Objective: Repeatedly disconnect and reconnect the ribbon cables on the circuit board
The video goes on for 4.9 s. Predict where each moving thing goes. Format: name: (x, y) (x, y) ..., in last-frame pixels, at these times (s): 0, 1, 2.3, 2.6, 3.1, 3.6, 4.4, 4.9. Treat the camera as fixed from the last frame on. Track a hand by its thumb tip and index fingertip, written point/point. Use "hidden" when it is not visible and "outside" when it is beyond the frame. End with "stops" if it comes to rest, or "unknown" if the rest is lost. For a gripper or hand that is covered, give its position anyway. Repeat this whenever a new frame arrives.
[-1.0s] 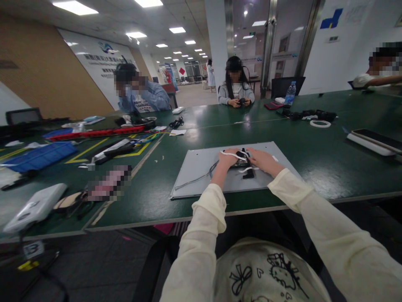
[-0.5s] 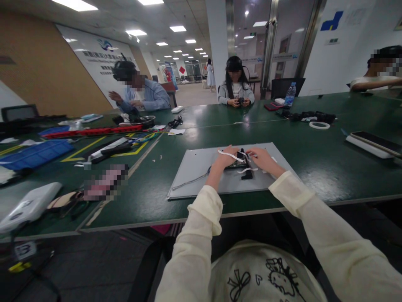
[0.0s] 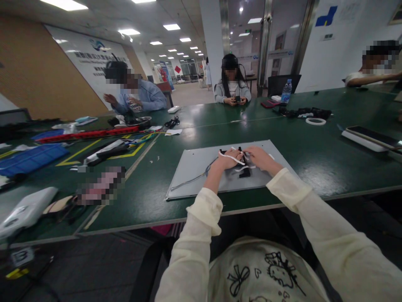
long white tape strip: (231, 157) (230, 156) (231, 165) (231, 166) (232, 170) (232, 170) (228, 169) (234, 154)
right hand: (251, 155)/(243, 153) (245, 162)/(248, 164) (252, 162)/(253, 166) (252, 163)/(253, 166) (252, 166)/(253, 167) (255, 162)/(255, 161) (243, 174)/(239, 174) (248, 159)/(245, 160)

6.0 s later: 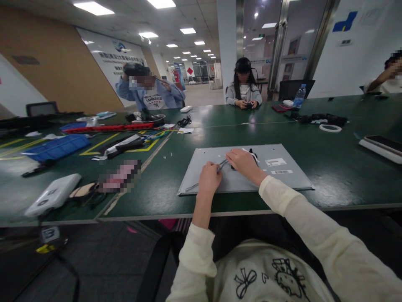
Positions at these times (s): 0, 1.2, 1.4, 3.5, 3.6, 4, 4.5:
left hand: (219, 171)/(220, 167) (215, 172)/(217, 168) (215, 172)/(218, 166) (220, 171)/(217, 163) (220, 171)/(217, 164) (220, 171)/(217, 164) (217, 169)/(214, 160)
right hand: (227, 158)/(229, 160) (224, 173)/(224, 174) (224, 173)/(224, 174) unknown

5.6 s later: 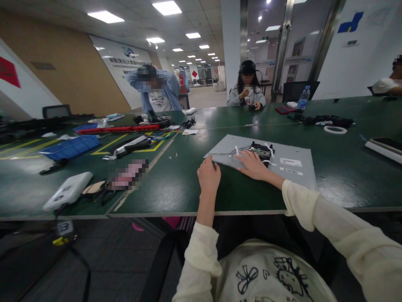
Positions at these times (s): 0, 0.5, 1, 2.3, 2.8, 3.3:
gray flat display panel: (263, 163) (292, 158) (312, 157) (319, 154) stops
circuit board in black frame with cables: (261, 152) (261, 152) (261, 152) hidden hidden (311, 145)
left hand: (214, 165)/(214, 158) (218, 167)/(218, 165) (220, 170)/(222, 171) stops
right hand: (239, 168)/(236, 156) (258, 152)/(260, 144) (274, 145)/(277, 140) unknown

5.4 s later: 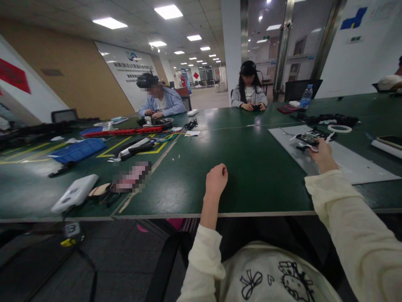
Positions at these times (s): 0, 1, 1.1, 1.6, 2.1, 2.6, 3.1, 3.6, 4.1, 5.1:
gray flat display panel: (323, 154) (323, 154) (323, 154) (323, 154) (323, 154) (323, 154) (323, 154) (309, 154) (289, 157) (266, 172)
circuit board in black frame with cables: (312, 138) (265, 141) (258, 147) (242, 164) (243, 163) (243, 163) (245, 163) (244, 160) (242, 150) (246, 151)
left hand: (225, 171)/(228, 172) (222, 165)/(226, 166) (221, 164)/(225, 163) (232, 167)/(235, 161) (245, 167)/(247, 157) (250, 168)/(241, 154) (250, 171)/(241, 154) (248, 167)/(240, 149) (245, 160)/(236, 141) (247, 162)/(241, 141)
right hand: (317, 140)/(320, 140) (275, 142)/(275, 143) (266, 147)/(267, 148) (252, 160)/(252, 162) (259, 153)/(259, 143) (291, 148)/(298, 148) (286, 149)/(295, 148) (278, 153)/(285, 149) (264, 162)/(268, 154) (253, 194)/(247, 178)

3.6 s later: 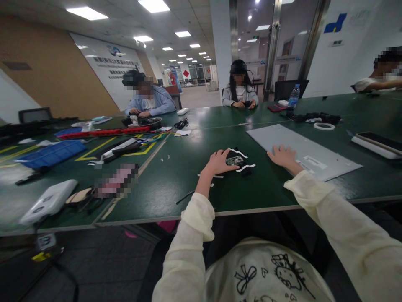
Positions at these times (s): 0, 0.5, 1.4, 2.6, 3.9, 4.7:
gray flat display panel: (296, 152) (278, 156) (255, 171) (246, 174) (243, 169) (243, 169)
circuit board in black frame with cables: (234, 159) (232, 150) (238, 149) (237, 158) stops
left hand: (239, 167)/(231, 149) (236, 159)/(226, 141) (237, 161)/(231, 140) (220, 159)/(212, 148) (212, 195)/(210, 194) (207, 184)/(211, 183)
right hand: (268, 152)/(275, 148) (255, 161)/(259, 153) (244, 193)/(238, 177) (268, 203)/(260, 184) (257, 175)/(249, 169) (251, 178)/(251, 176)

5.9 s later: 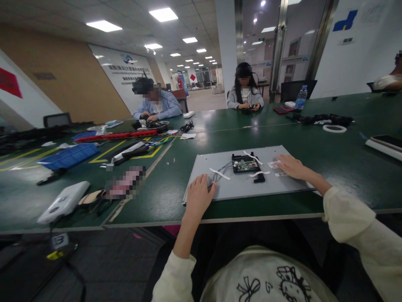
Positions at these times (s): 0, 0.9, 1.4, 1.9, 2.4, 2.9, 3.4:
gray flat display panel: (248, 174) (240, 176) stops
left hand: (213, 184)/(209, 177) (230, 169)/(228, 158) (244, 160)/(243, 160) stops
right hand: (276, 162)/(274, 157) (259, 159)/(256, 153) (254, 156)/(250, 155) (257, 157)/(254, 159) (253, 161)/(254, 161) (253, 158)/(255, 161) (254, 149)/(256, 146)

